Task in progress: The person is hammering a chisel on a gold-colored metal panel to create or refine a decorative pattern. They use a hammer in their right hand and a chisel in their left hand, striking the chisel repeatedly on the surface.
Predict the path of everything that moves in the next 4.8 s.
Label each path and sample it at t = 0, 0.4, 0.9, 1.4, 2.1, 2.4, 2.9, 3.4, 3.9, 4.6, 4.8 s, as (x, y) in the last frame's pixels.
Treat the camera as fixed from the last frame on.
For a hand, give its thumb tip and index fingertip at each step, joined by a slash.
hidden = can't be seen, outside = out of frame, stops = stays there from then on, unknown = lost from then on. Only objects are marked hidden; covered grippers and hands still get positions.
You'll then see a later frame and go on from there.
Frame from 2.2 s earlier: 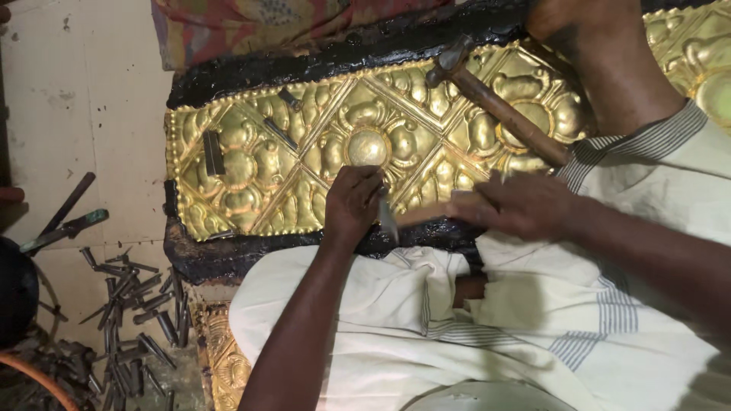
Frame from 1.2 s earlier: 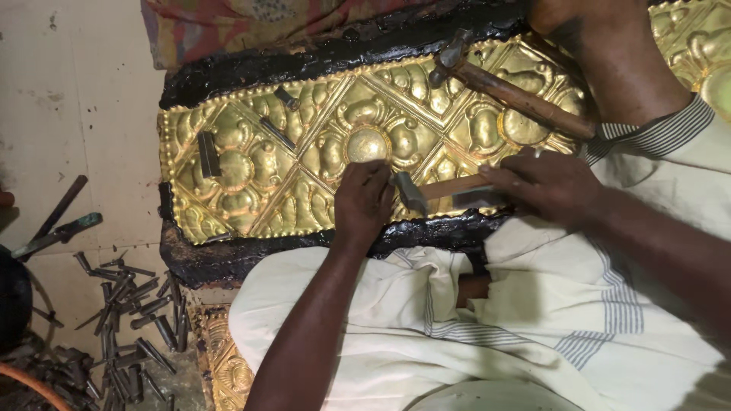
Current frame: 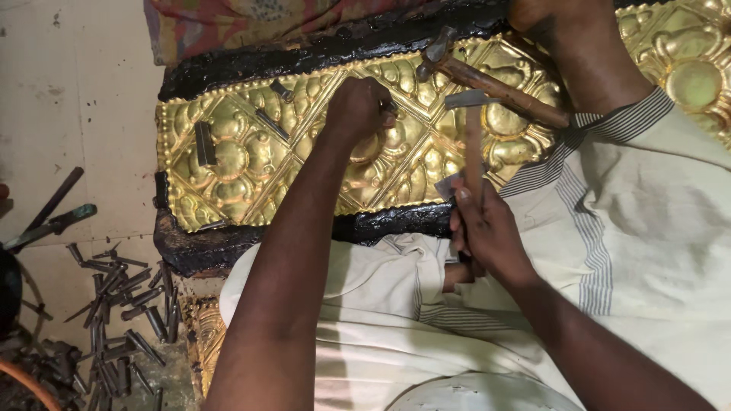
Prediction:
small cross-peen hammer with light wooden handle: (473, 148) (442, 141) (498, 128) (452, 162) (497, 169) (456, 186) (463, 182) (502, 152) hidden hidden hidden
slim steel chisel: (388, 107) (387, 112) (391, 115) (398, 125) (408, 126) (404, 130) (404, 129) (328, 96) hidden hidden hidden
left hand: (387, 119)/(386, 108) (390, 123)/(387, 111) (395, 131)/(393, 116) (400, 130)/(403, 118) (406, 130)/(404, 128) (404, 127)/(405, 126) (404, 128)/(400, 129) (311, 117)/(318, 111) (256, 355)/(243, 349) (270, 344)/(243, 339) (281, 367)/(249, 363)
right hand: (460, 192)/(453, 190) (461, 170)/(463, 139) (470, 184)/(471, 170) (450, 199)/(448, 183) (450, 208)/(447, 213) (433, 214)/(437, 198) (446, 215)/(448, 209) (495, 218)/(487, 218) (629, 58)/(622, 72) outside/(597, 2) outside/(588, 0)

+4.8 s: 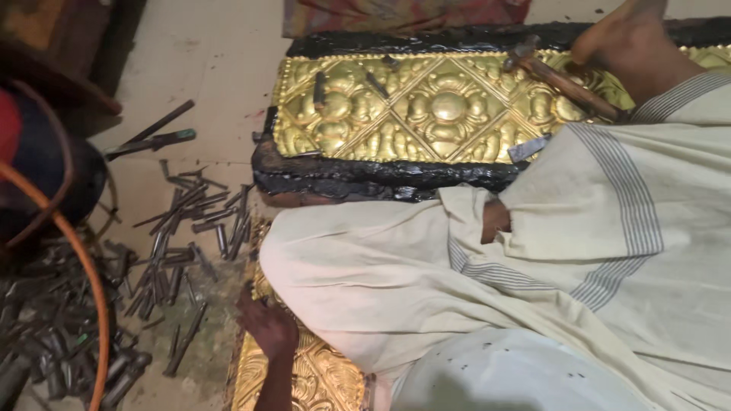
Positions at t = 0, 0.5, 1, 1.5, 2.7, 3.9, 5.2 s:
small cross-peen hammer with light wooden handle: hidden hidden hidden hidden (548, 150) (511, 165) (475, 171)
slim steel chisel: hidden hidden hidden hidden (480, 113) (473, 122) (482, 82)
left hand: (273, 301)/(247, 287) (284, 288)/(263, 280) (263, 263)/(252, 262) (252, 96)/(249, 85) (472, 112)/(479, 110) (472, 120)/(466, 114) (479, 95)/(483, 87)
right hand: outside/(610, 9) (631, 2)/(630, 14) (630, 23)/(631, 32) (627, 43)/(629, 50) (501, 170)/(495, 166) (472, 173)/(456, 178) (450, 179)/(438, 182)

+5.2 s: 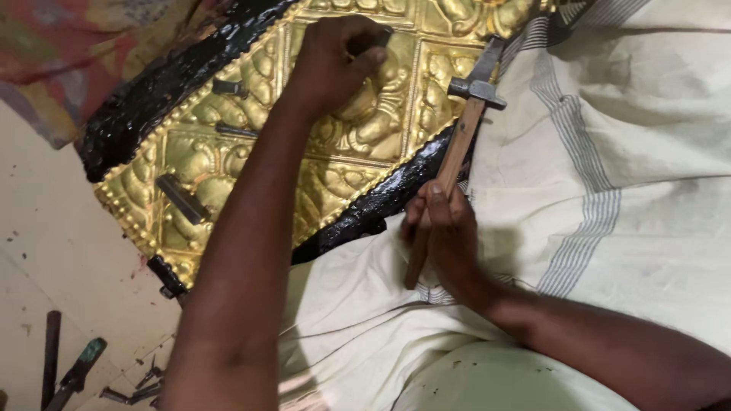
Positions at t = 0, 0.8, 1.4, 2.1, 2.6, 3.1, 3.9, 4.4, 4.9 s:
small cross-peen hammer with light wooden handle: (457, 154) (458, 137) (441, 148) (497, 163) (425, 179) (464, 101) outside outside outside
slim steel chisel: (379, 39) (396, 80) (404, 89) (412, 98) (410, 110) (332, 21) (362, 15) (351, 15) (340, 19)
left hand: (388, 57)/(386, 42) (391, 78)/(396, 74) (400, 83)/(404, 83) (401, 99)/(403, 93) (401, 106)/(400, 104) (347, 17)/(347, 16) (369, 31)/(359, 21) (363, 27)/(352, 32) (357, 21)/(345, 31)
right hand: (437, 186)/(426, 196) (470, 152)/(456, 160) (435, 177)/(431, 188) (440, 197)/(427, 208) (407, 205)/(404, 220) (450, 153)/(446, 144) (469, 2)/outside outside outside

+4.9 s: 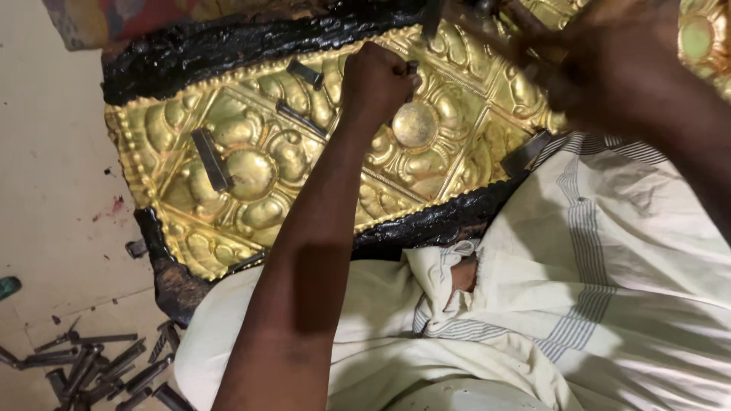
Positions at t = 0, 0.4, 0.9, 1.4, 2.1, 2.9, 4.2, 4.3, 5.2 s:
small cross-peen hammer with light wooden handle: (491, 37) hidden hidden hidden (452, 63) (516, 232) (499, 267) (477, 231) (537, 119)
large ball-peen hammer with dark wooden handle: (525, 19) (525, 19) (525, 19) (525, 19) (525, 19) (525, 19) (525, 19) (525, 19) (579, 11)
slim steel chisel: (409, 69) (408, 63) (407, 68) (405, 69) (417, 70) (271, 125) (304, 202) stops
thick square steel punch: (211, 159) (211, 159) (211, 159) (211, 159) (211, 159) (211, 159) hidden hidden (340, 138)
left hand: (423, 76)/(408, 80) (418, 75)/(403, 80) (420, 75)/(402, 77) (413, 77)/(397, 79) (425, 75)/(409, 72) (286, 114)/(285, 114) (232, 164)/(206, 159) (234, 175)/(202, 172) (364, 145)/(356, 125)
right hand: (540, 80)/(534, 51) (527, 78)/(520, 47) (545, 52)/(549, 47) (526, 68)/(511, 45) (543, 70)/(540, 55) (499, 229)/(505, 183) (504, 262)/(505, 218) (493, 231)/(494, 189) (585, 37)/(595, 10)

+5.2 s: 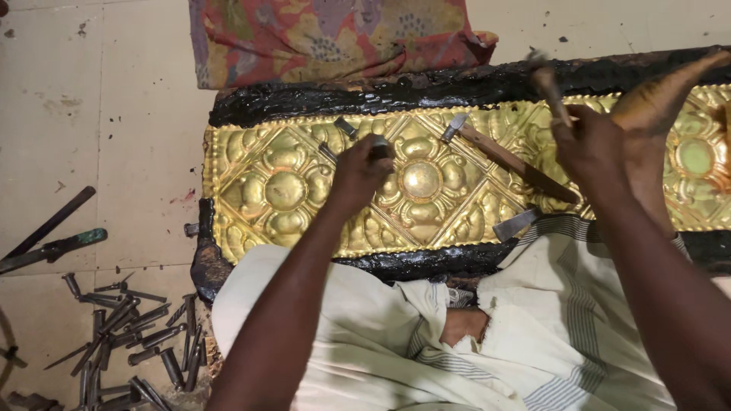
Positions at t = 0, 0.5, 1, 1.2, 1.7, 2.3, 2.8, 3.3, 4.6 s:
large ball-peen hammer with dark wooden handle: (560, 112) (621, 121) (636, 122) (504, 165) (629, 146) (554, 157) (557, 206) (510, 210) (496, 199)
thick square steel punch: (380, 150) (424, 147) (432, 153) (430, 151) (438, 145) (441, 158) (444, 171) (436, 176) (424, 179)
left hand: (393, 163)/(391, 148) (429, 161)/(421, 144) (433, 161)/(428, 143) (435, 158)/(431, 138) (442, 157)/(442, 141) (445, 160)/(442, 151) (441, 171)/(444, 164) (436, 176)/(438, 168) (424, 179)/(429, 176)
right hand: (556, 125)/(565, 111) (584, 178)/(587, 169) (545, 161)/(555, 137) (508, 193)/(510, 167) (561, 174)/(564, 162) (532, 205)/(540, 184) (529, 221)/(536, 214) (506, 242)/(514, 226) (494, 233)/(501, 213)

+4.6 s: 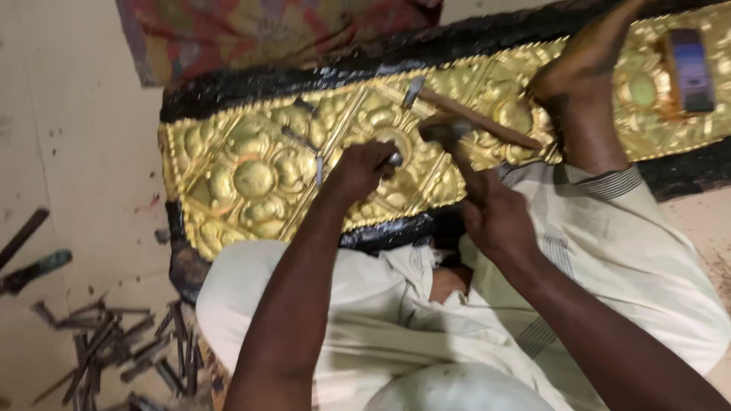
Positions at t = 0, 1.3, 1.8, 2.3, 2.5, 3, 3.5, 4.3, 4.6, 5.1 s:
large ball-peen hammer with dark wooden handle: (466, 169) (478, 100) (416, 123) (461, 164) (423, 154) (423, 180) (458, 171) (544, 59) (426, 112) (497, 87)
thick square steel punch: (393, 159) (367, 129) (362, 144) (371, 154) (372, 162) (372, 161) (387, 162) (368, 126) (362, 141) (368, 129)
left hand: (391, 159)/(396, 155) (374, 141)/(370, 129) (368, 144)/(369, 131) (369, 154)/(373, 139) (373, 155)/(375, 145) (378, 162)/(379, 151) (382, 161)/(384, 156) (375, 138)/(369, 126) (364, 137)/(366, 132) (369, 135)/(367, 125)
right hand: (464, 204)/(468, 184) (446, 139)/(445, 118) (439, 151)/(438, 122) (443, 177)/(441, 156) (444, 187)/(442, 167) (447, 193)/(454, 178) (453, 202)/(456, 175) (489, 108)/(513, 99) (442, 138)/(443, 113) (454, 133)/(452, 105)

